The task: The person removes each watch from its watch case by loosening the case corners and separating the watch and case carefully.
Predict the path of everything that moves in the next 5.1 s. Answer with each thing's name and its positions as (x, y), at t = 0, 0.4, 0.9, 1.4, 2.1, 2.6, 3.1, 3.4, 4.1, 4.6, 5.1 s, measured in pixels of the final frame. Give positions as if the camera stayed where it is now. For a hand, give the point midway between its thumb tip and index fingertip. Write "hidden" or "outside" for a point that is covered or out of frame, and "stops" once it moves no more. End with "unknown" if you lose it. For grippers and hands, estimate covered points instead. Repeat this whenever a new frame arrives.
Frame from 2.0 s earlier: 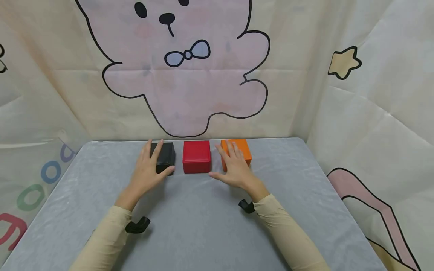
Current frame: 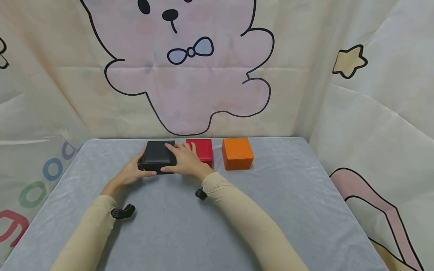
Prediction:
right hand: (165, 157) (165, 158) (166, 158) (166, 157) (165, 155) (165, 155) (165, 150) (165, 146) (167, 136) (172, 130) (172, 131)

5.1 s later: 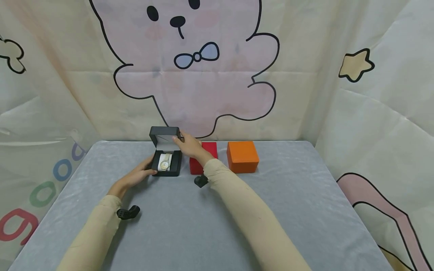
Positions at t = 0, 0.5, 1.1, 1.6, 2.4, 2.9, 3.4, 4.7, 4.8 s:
right hand: (178, 133) (180, 135) (179, 143) (172, 159) (175, 168) stops

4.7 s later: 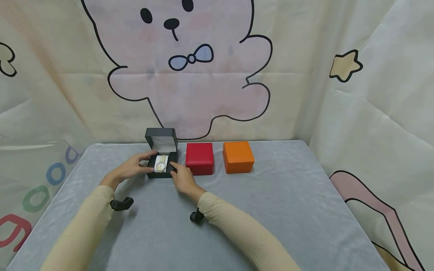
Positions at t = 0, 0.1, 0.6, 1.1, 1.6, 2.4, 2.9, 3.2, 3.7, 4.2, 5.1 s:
cream-strap wristwatch: (161, 165) (161, 165) (161, 165) (161, 165) (162, 165) (162, 165) (160, 161) (160, 158) (154, 155) (156, 158) (161, 160)
white watch cushion: (161, 163) (161, 163) (160, 163) (161, 163) (161, 163) (161, 162) (160, 157) (159, 155) (154, 153) (155, 156) (161, 159)
left hand: (158, 160) (159, 160) (160, 162) (161, 163) (162, 162) (162, 161) (160, 157) (159, 154) (153, 151) (154, 153) (159, 157)

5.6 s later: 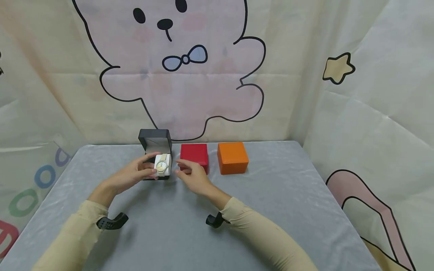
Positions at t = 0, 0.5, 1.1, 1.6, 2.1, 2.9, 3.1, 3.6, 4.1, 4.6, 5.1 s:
cream-strap wristwatch: (162, 166) (169, 170) (182, 178) (187, 181) (184, 181) (181, 183) (181, 184) (184, 178) stops
white watch cushion: (162, 164) (169, 170) (181, 176) (186, 179) (183, 180) (178, 182) (178, 182) (180, 177) stops
left hand: (161, 162) (168, 169) (181, 175) (185, 178) (182, 178) (178, 180) (178, 181) (181, 176) stops
right hand: (177, 166) (183, 167) (182, 176) (181, 180) (179, 180) (178, 184) (178, 184) (179, 178) stops

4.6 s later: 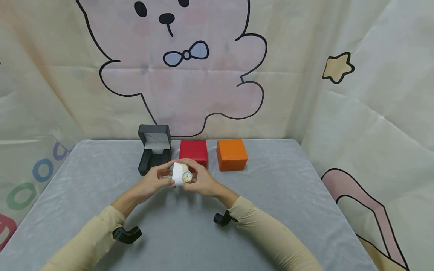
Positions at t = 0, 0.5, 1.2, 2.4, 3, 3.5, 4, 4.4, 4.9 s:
cream-strap wristwatch: (186, 175) (186, 174) (185, 173) (184, 173) (186, 176) (190, 172) (186, 179) (184, 182) (181, 187)
white watch cushion: (179, 174) (177, 173) (176, 173) (174, 175) (174, 177) (166, 172) (162, 170) (159, 168) (157, 166)
left hand: (179, 171) (178, 171) (176, 171) (174, 172) (173, 173) (166, 170) (162, 167) (158, 166) (156, 163)
right hand: (180, 174) (180, 174) (180, 173) (181, 172) (181, 173) (187, 171) (184, 178) (183, 182) (183, 185)

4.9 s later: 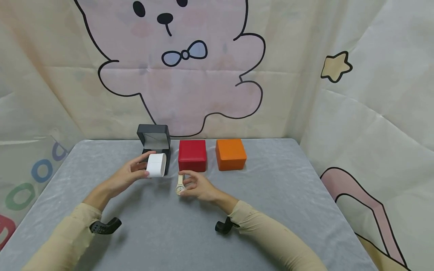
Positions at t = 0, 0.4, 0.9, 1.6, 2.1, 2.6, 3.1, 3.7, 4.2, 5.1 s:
cream-strap wristwatch: (180, 187) (176, 192) stops
white watch cushion: (156, 166) (155, 165) (153, 164) (153, 165) (153, 163) (152, 161) (151, 158) (151, 154) (152, 152) (154, 156)
left hand: (155, 163) (154, 162) (152, 162) (153, 162) (151, 161) (150, 159) (148, 156) (148, 152) (148, 150) (151, 153)
right hand: (182, 185) (177, 191) (176, 195) (176, 197) (177, 195) (176, 193) (180, 189) (189, 182) (193, 182) (194, 184)

